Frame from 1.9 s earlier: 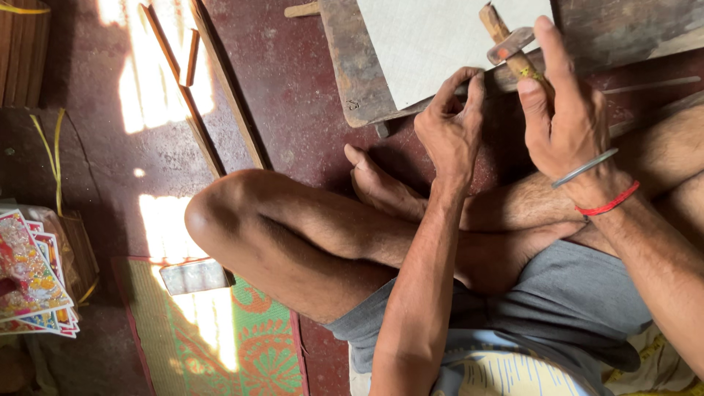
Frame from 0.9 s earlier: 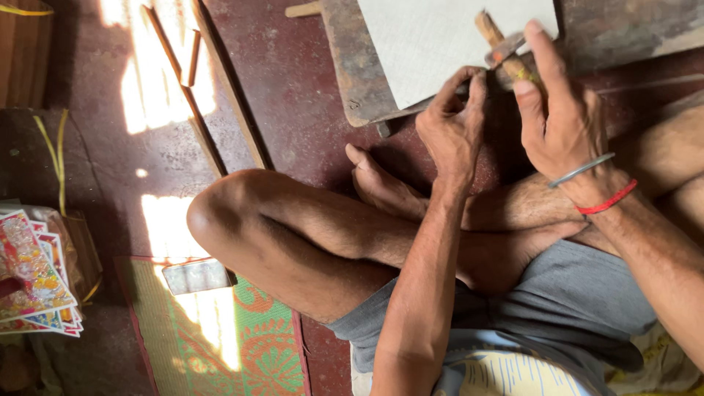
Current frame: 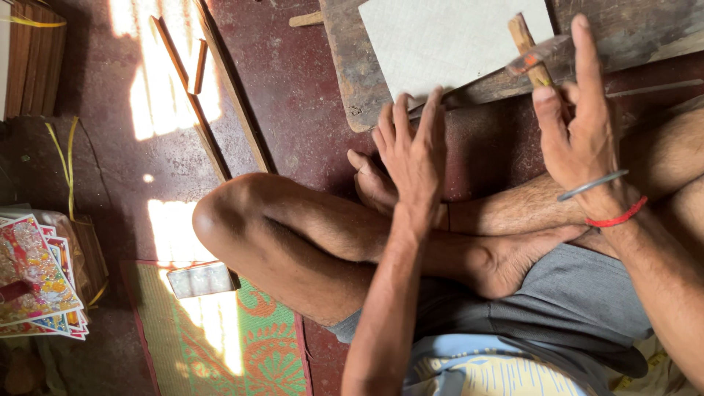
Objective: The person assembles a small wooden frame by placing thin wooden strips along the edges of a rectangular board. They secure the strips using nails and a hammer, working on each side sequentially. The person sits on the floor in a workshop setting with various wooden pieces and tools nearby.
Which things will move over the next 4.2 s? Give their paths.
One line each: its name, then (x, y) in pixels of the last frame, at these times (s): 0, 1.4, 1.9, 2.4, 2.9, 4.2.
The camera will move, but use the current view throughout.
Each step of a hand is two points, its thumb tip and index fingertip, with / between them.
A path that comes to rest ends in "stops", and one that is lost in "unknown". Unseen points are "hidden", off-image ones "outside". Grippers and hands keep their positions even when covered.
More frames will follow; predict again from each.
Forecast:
wooden-handled hammer: (537, 69) (529, 47) (521, 38) (491, 68) (494, 66) (505, 53)
right hand: (547, 89)/(590, 29) (529, 69)/(561, 12) (527, 55)/(541, 7) (510, 75)/(511, 30) (511, 75)/(509, 33) (516, 70)/(520, 27)

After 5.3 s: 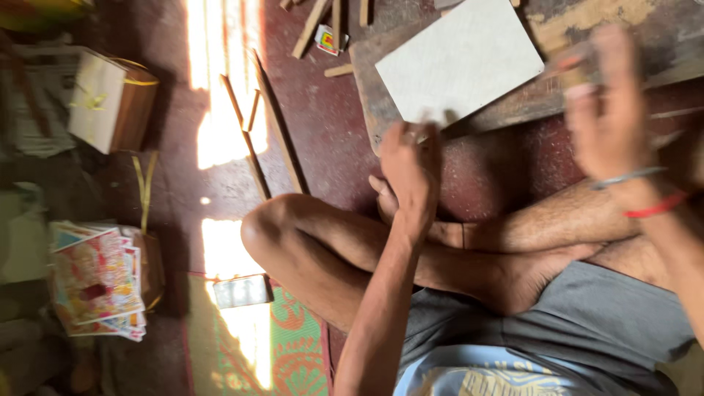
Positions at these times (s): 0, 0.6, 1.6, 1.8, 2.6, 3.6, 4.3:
wooden-handled hammer: (574, 75) outside outside (677, 48) (605, 23) hidden hidden
white board with wooden frame: (460, 64) (434, 67) outside stops
short wooden strip: hidden hidden (526, 38) (526, 38) (447, 26) (340, 39) (340, 39)
thin wooden strip: (365, 9) (365, 9) (365, 9) (365, 9) (365, 9) (365, 9) outside
left hand: (430, 127)/(418, 108) (405, 113)/(402, 110) (374, 124)/(376, 108) (327, 171)/(327, 153) (263, 36)/(259, 21) (177, 26)/(174, 14) (257, 20)/(253, 12)
right hand: (569, 89)/(589, 49) outside (665, 93)/outside (648, 79)/(677, 26) (484, 42)/(472, 10) (345, 15)/outside (363, 9)/outside

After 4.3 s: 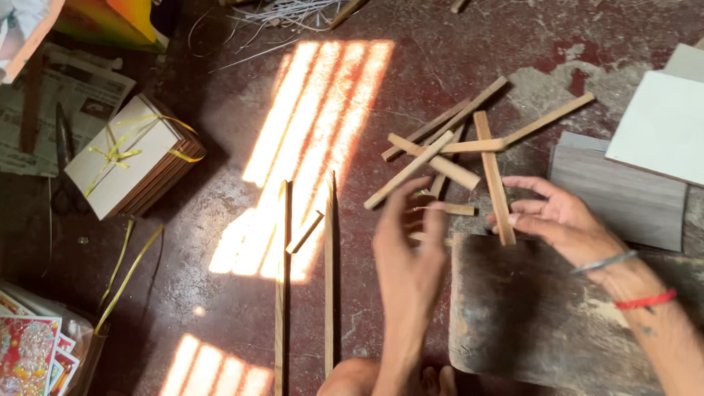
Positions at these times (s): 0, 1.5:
thin wooden strip: (494, 177) (449, 151)
grey wood-grain sheet: (618, 196) (613, 179)
left hand: (438, 209)/(425, 188) (472, 199)/(467, 185)
right hand: (511, 217)/(500, 181) (571, 145)/(583, 120)

